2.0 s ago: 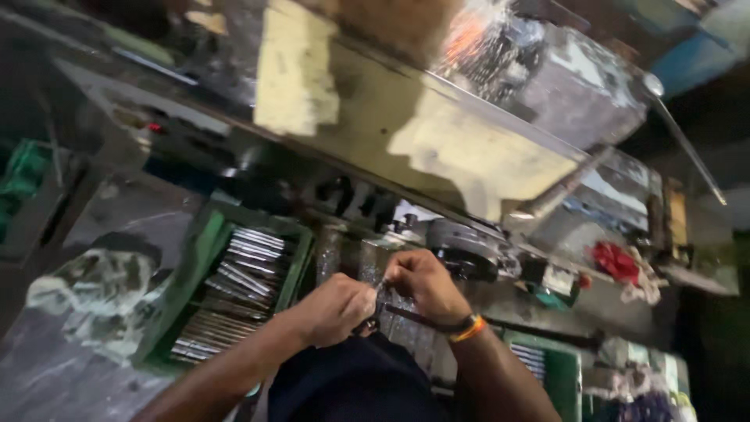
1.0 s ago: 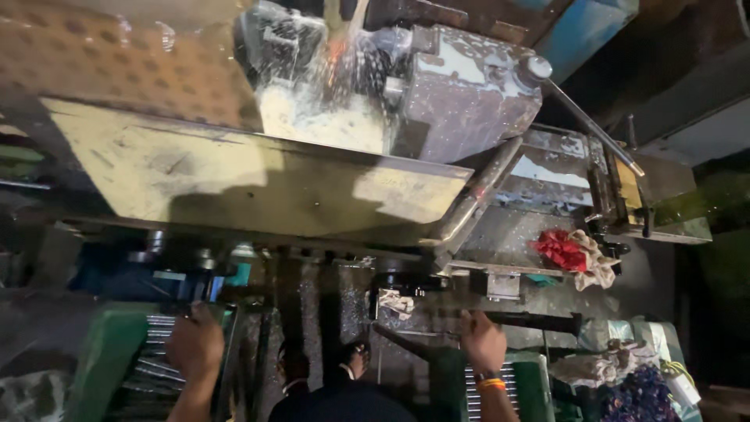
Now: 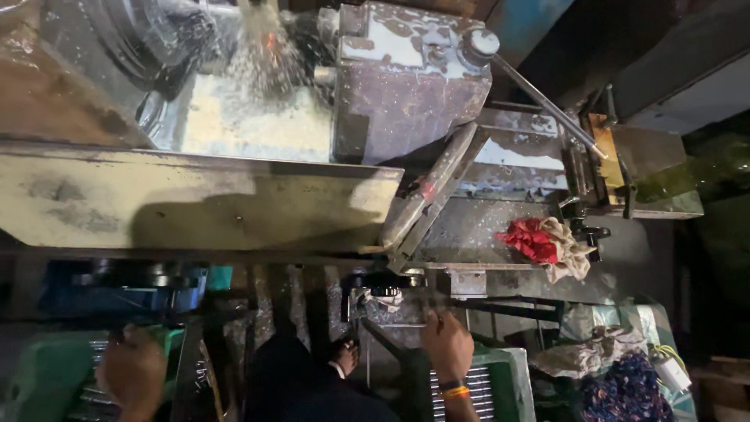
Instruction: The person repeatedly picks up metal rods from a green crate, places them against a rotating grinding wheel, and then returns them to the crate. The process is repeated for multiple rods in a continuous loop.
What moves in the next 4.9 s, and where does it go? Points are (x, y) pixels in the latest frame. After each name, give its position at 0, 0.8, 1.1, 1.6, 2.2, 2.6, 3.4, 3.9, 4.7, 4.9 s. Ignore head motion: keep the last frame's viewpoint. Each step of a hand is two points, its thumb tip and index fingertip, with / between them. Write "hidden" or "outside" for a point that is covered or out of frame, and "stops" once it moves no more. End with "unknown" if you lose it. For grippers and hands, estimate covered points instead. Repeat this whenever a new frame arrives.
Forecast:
tailstock lever: (551, 108) (551, 108) (551, 108) (551, 108) (535, 98) (543, 109) (549, 105) (565, 126) stops
steel rod: hidden hidden hidden (223, 10) (223, 10) (213, 5) (217, 28) (228, 31) (438, 119) (571, 310)
steel rod: (134, 349) (139, 349) (129, 282) (208, 61) (295, 57) (283, 42) (273, 29) (276, 35) (242, 10) hidden
metal driving dog clamp: hidden hidden hidden (182, 2) (182, 2) (180, 1) (194, 35) (203, 33) (452, 29) (619, 290)
metal driving dog clamp: (131, 335) (138, 336) (130, 278) (203, 53) (248, 42) (222, 32) (229, 24) (228, 28) (195, 0) hidden
small hex key: (436, 319) (438, 323) (452, 318) (455, 280) hidden hidden hidden hidden hidden hidden
left hand: (131, 330)/(134, 350) (137, 327)/(136, 350) (159, 273)/(142, 283) (287, 73)/(274, 63) (295, 58)/(280, 50) (292, 68)/(274, 51) (241, 26)/(245, 19) (235, 28)/(243, 29) (482, 98)/(472, 121) (574, 291)/(570, 306)
right hand: (431, 315)/(438, 325) (433, 319)/(438, 317) (447, 323)/(455, 321) (450, 280)/(456, 282) (551, 138)/(571, 103) (554, 147)/(571, 130) (546, 147)/(571, 130) (545, 218)/(563, 175) (457, 326)/(461, 311) (500, 392)/(497, 362)

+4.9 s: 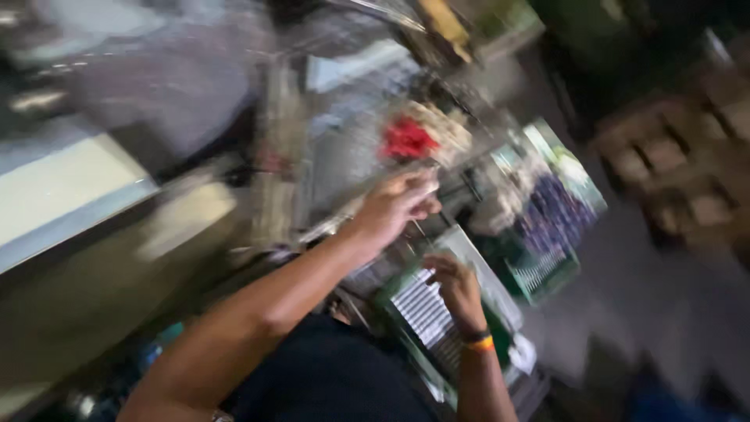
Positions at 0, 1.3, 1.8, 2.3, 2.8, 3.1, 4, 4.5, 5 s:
flat metal snap gauge: (523, 352) (495, 321) (512, 321) (557, 360) (522, 351) (521, 352) (521, 352) (521, 352) hidden
steel rod: (412, 217) (506, 329) (507, 329) (519, 318) (512, 308) (523, 316) (508, 327) (443, 341) hidden
metal driving dog clamp: (424, 185) (498, 279) (500, 276) (510, 270) (517, 305) (543, 316) (534, 329) (443, 316) outside
left hand: (435, 176)/(442, 188) (488, 269)/(474, 296) (489, 267)/(473, 294) (483, 259)/(469, 285) (501, 307)/(485, 312) (521, 317)/(498, 316) (522, 311)/(503, 317) (435, 267)/(437, 284) (251, 292)/(261, 308)
right hand: (441, 281)/(428, 259) (486, 326)/(489, 319) (500, 328)/(503, 319) (544, 364)/(545, 360) (525, 347)/(532, 346) (504, 322)/(492, 328) (500, 326)/(492, 337) (443, 337)/(443, 331) (432, 300)/(430, 293)

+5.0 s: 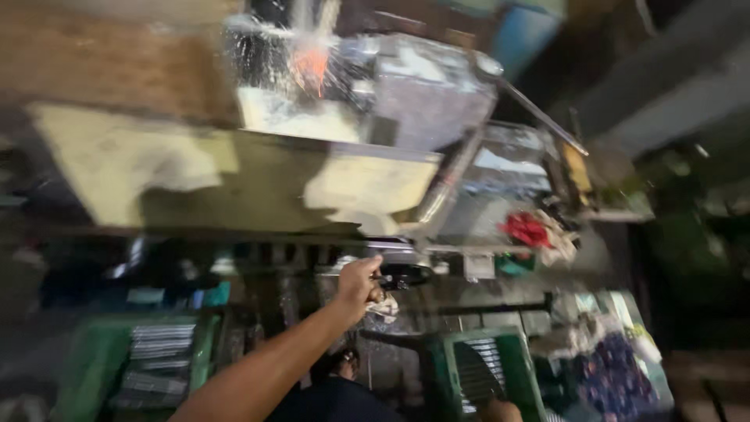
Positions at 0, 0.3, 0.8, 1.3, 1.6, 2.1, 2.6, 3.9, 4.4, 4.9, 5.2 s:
tailstock lever: (544, 117) (544, 117) (544, 117) (544, 117) (544, 117) (544, 117) (544, 117) (544, 117) (540, 95) (537, 105) (537, 101)
steel rod: hidden hidden hidden hidden hidden hidden hidden (319, 38) (319, 38) (306, 42) (299, 47)
steel rod: hidden hidden hidden (137, 372) (174, 375) (277, 335) (317, 319) (367, 76) (333, 71) (315, 59) (319, 45)
metal driving dog clamp: (375, 270) (242, 307) outside outside (124, 411) (240, 333) (316, 312) (342, 22) (296, 57) (275, 55) (280, 40)
metal driving dog clamp: hidden hidden hidden hidden hidden hidden hidden (274, 30) (274, 30) (285, 30) (264, 50)
small hex key: hidden hidden hidden hidden hidden hidden (336, 304) (466, 242) hidden hidden hidden
left hand: (377, 257)/(375, 272) (234, 299)/(248, 314) outside outside (133, 409)/(139, 395) (228, 330)/(248, 331) (306, 294)/(318, 308) (332, 7)/(352, 53) (321, 66)/(314, 63) (289, 34)/(290, 41) (282, 37)/(284, 44)
right hand: (483, 371)/(482, 366) (456, 312)/(454, 306) (166, 366)/(165, 353) (147, 388)/(123, 367) (177, 368)/(177, 358) (301, 330)/(296, 334) (349, 294)/(337, 306) (461, 234)/(461, 251) (553, 144)/(566, 111) (549, 144)/(567, 135) (541, 135)/(565, 128)

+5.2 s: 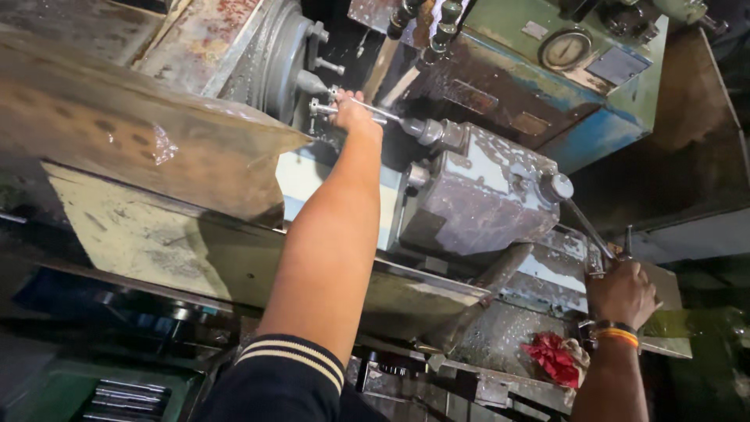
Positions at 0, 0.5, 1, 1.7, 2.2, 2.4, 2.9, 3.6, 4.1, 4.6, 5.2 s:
tailstock lever: (595, 237) (601, 244) (617, 263) stops
steel rod: (352, 115) (352, 113) (440, 96) outside outside outside outside outside outside outside hidden
steel rod: (373, 109) (370, 108) (403, 120) hidden hidden hidden hidden hidden hidden hidden hidden
metal driving dog clamp: (314, 109) (311, 103) (403, 240) outside outside outside outside outside outside outside (334, 392)
left hand: (338, 90)/(337, 97) (328, 127)/(331, 118) (440, 51)/(432, 64) outside outside outside outside outside outside outside (339, 374)/(338, 395)
right hand: (590, 272)/(620, 272) (600, 301)/(644, 274) (465, 421)/(470, 408) outside outside outside outside outside outside outside outside

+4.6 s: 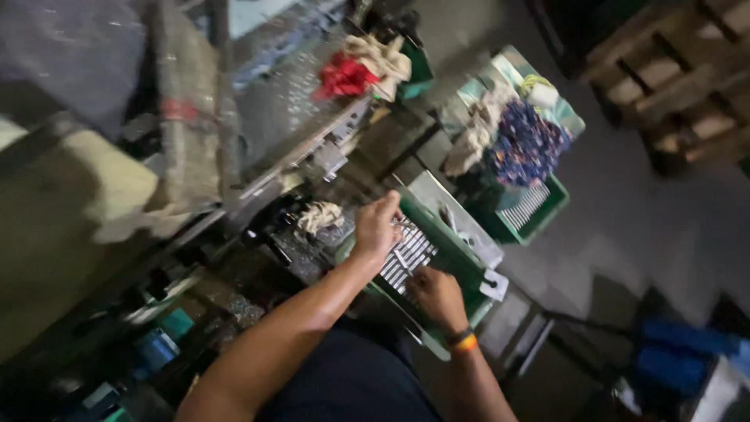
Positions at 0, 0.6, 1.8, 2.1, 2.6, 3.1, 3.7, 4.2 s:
steel rod: hidden hidden outside outside outside (150, 392) (121, 375) outside
metal driving dog clamp: (393, 213) (170, 299) outside outside (134, 408) (155, 376) (189, 345) outside
small hex key: hidden hidden hidden hidden (137, 387) (167, 353) (220, 299) (325, 217)
left hand: (394, 192)/(398, 215) (173, 300)/(193, 310) outside outside (115, 400)/(139, 414) (141, 360)/(164, 379) (207, 344)/(197, 357) outside
right hand: (411, 284)/(415, 279) (401, 235)/(416, 233) outside outside (147, 374)/(158, 386) (170, 339)/(180, 349) (210, 292)/(232, 292) (315, 214)/(330, 212)

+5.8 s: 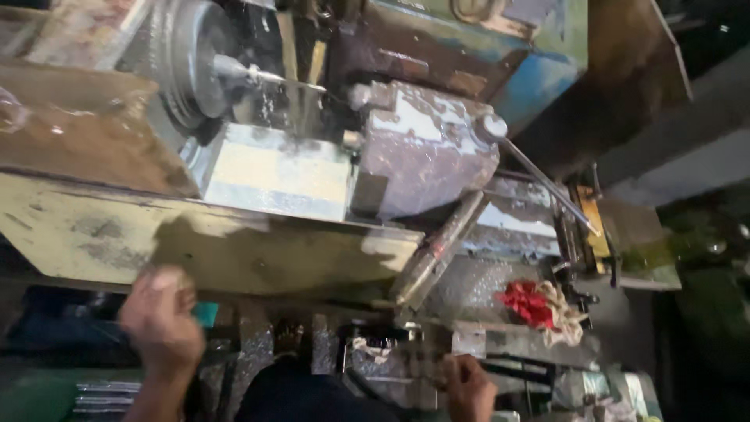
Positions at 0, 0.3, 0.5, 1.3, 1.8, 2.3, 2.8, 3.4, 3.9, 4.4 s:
steel rod: (291, 82) (291, 82) (291, 82) (278, 91) (276, 94) (244, 80) (528, 176) outside outside outside
steel rod: (162, 293) (284, 71) (313, 128) (285, 98) (292, 87) (302, 86) (302, 86) hidden hidden hidden
metal driving dog clamp: (253, 74) (253, 74) (253, 74) (253, 78) (236, 95) (222, 72) (589, 124) outside outside outside
metal driving dog clamp: (162, 279) (280, 38) (286, 105) (257, 100) (268, 84) (276, 82) (293, 78) hidden hidden hidden
small hex key: (451, 363) (459, 318) hidden hidden hidden hidden hidden outside outside hidden
left hand: (181, 292)/(181, 291) (308, 24)/(314, 36) (319, 90)/(309, 89) (282, 78)/(283, 85) (276, 80)/(278, 81) (256, 56)/(262, 56) (483, 142)/(484, 152) outside outside outside
right hand: (450, 358)/(452, 363) (451, 315)/(452, 308) (519, 252)/(520, 221) (559, 217)/(580, 207) (544, 229)/(583, 211) (495, 329)/(506, 312) (445, 381)/(455, 370) outside outside outside

